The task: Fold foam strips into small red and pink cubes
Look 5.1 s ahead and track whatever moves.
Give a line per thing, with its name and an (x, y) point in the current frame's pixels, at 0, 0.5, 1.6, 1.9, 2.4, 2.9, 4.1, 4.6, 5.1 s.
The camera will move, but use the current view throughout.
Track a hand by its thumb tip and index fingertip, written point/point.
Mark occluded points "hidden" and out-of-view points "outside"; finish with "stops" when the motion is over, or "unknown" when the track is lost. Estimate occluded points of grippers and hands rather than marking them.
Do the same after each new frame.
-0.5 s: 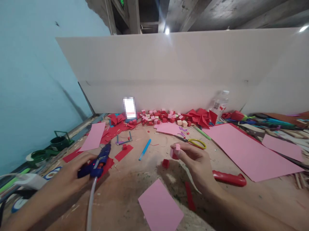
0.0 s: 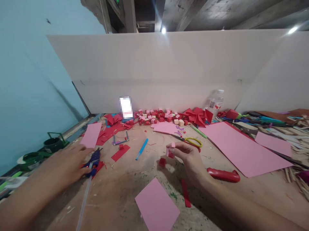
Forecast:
pink folded cube piece: (171, 150) (170, 151) (172, 169) (172, 168) (171, 167) (171, 166) (167, 163) (163, 158) (162, 157)
red folded cube piece: (162, 163) (161, 162) (153, 164) (154, 165) (155, 166) (159, 159) (156, 159) (155, 153) (157, 155)
left hand: (95, 164)/(103, 152) (163, 168)/(165, 166) (158, 174)/(156, 167) (158, 174)/(156, 168) (157, 176)/(158, 171) (159, 167)/(158, 164) (157, 164)/(157, 163) (153, 155)/(151, 153) (154, 157)/(152, 155)
right hand: (169, 148)/(170, 147) (168, 149)/(169, 149) (164, 166)/(159, 168) (164, 169)/(159, 176) (162, 171)/(159, 175) (163, 163)/(161, 168) (160, 163)/(158, 165) (159, 163)/(159, 153) (159, 163)/(159, 154)

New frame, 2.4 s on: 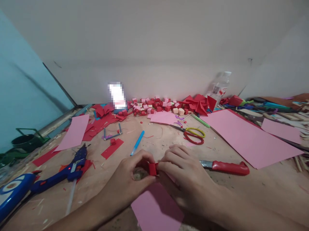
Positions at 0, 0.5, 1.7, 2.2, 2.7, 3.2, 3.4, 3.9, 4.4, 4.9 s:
pink folded cube piece: (173, 166) (172, 165) (167, 161) (162, 155) (161, 154) (160, 157) (159, 159) (159, 159) (158, 160) (157, 161)
red folded cube piece: (153, 169) (158, 159) (153, 159) (152, 152) (155, 153) (151, 158) (148, 160) (148, 162) stops
left hand: (155, 177)/(156, 171) (157, 166)/(156, 162) (155, 162)/(155, 161) (149, 152)/(146, 149) (151, 155)/(148, 151) (153, 160)/(153, 155) (153, 163)/(155, 160) (151, 165)/(156, 162) (152, 164)/(156, 163) (152, 165)/(156, 167)
right hand: (162, 172)/(157, 177) (162, 161)/(160, 168) (158, 161)/(156, 164) (157, 162)/(157, 149) (158, 162)/(157, 150) (154, 166)/(154, 153) (153, 168)/(154, 155) (155, 165)/(155, 154) (153, 169)/(153, 156) (152, 166)/(152, 156)

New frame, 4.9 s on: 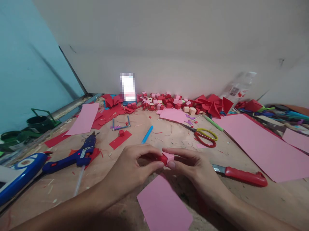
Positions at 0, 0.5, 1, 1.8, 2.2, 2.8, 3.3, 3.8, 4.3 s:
pink folded cube piece: (169, 158) (165, 160) (169, 155) (170, 160) (171, 161) (164, 156) (163, 157) (164, 160) (161, 165)
red folded cube piece: (163, 160) (164, 165) (169, 160) (166, 164) (167, 165) (165, 159) (164, 160) (165, 160) (167, 164)
left hand: (164, 162)/(167, 164) (167, 172)/(160, 166) (166, 165)/(169, 156) (166, 169)/(171, 163) (166, 170)/(172, 165) (164, 164)/(170, 156) (165, 167)/(167, 154) (163, 168)/(167, 153) (163, 168)/(170, 157)
right hand: (166, 163)/(162, 152) (160, 177)/(153, 152) (164, 168)/(159, 150) (163, 164)/(154, 159) (163, 168)/(157, 162) (168, 158)/(166, 150) (171, 161)/(164, 164) (170, 166)/(166, 169) (173, 172)/(175, 181)

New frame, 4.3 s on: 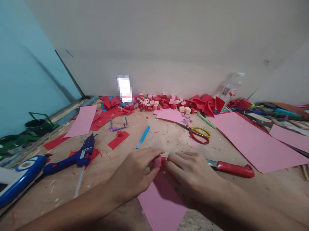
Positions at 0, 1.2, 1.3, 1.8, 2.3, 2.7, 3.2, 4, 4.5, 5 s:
pink folded cube piece: (158, 162) (157, 153) (157, 154) (159, 153) (158, 154) (158, 155) (156, 152) (156, 151) (155, 163) (153, 156)
red folded cube piece: (163, 160) (163, 153) (163, 154) (164, 153) (165, 155) (164, 155) (162, 152) (159, 154) (156, 169) (153, 165)
left hand: (159, 164)/(166, 154) (161, 154)/(162, 153) (161, 152)/(161, 153) (159, 162)/(163, 153) (158, 164)/(165, 155) (160, 162)/(163, 156) (161, 158)/(161, 148) (159, 151)/(162, 146) (159, 161)/(159, 165) (156, 156)/(157, 157)
right hand: (169, 167)/(171, 175) (165, 160)/(157, 148) (164, 162)/(155, 152) (165, 159)/(160, 154) (165, 160)/(159, 155) (163, 161)/(159, 158) (164, 160)/(157, 146) (162, 159)/(156, 147) (166, 157)/(166, 165) (166, 153)/(170, 166)

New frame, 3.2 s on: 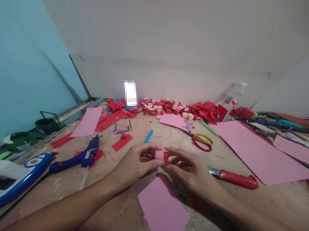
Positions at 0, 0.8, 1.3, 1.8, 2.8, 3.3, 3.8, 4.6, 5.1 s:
pink folded cube piece: (159, 157) (159, 156) (158, 167) (156, 161) stops
red folded cube piece: (166, 157) (162, 159) (159, 174) (156, 169) stops
red foam strip: (122, 142) (122, 142) (122, 142) (122, 142) (122, 142) (122, 142) (123, 142) (164, 161) (170, 148)
left hand: (164, 163)/(164, 153) (163, 156)/(165, 151) (163, 166)/(162, 170) (159, 161)/(160, 162) (126, 133)/(127, 136) (124, 139)/(126, 141) (127, 145)/(127, 141) (165, 166)/(176, 145) (160, 175)/(164, 160)
right hand: (167, 165)/(160, 151) (166, 164)/(159, 151) (169, 162)/(169, 170) (169, 158)/(173, 172) (166, 164)/(166, 179) (165, 166)/(163, 178) (165, 167)/(164, 178) (167, 161)/(164, 162) (172, 148)/(174, 157)

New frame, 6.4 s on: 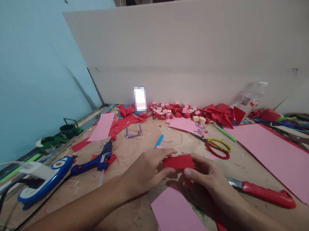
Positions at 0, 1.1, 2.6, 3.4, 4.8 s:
red foam strip: (178, 162) (180, 167) (179, 170) (178, 167) (182, 163)
left hand: (174, 170)/(177, 154) (175, 165)/(176, 175) (178, 173)/(174, 187) (176, 168)/(173, 183) (175, 169)/(175, 171)
right hand: (180, 169)/(179, 169) (181, 162)/(178, 179) (179, 167)/(173, 182) (182, 165)/(185, 188) (183, 161)/(182, 174)

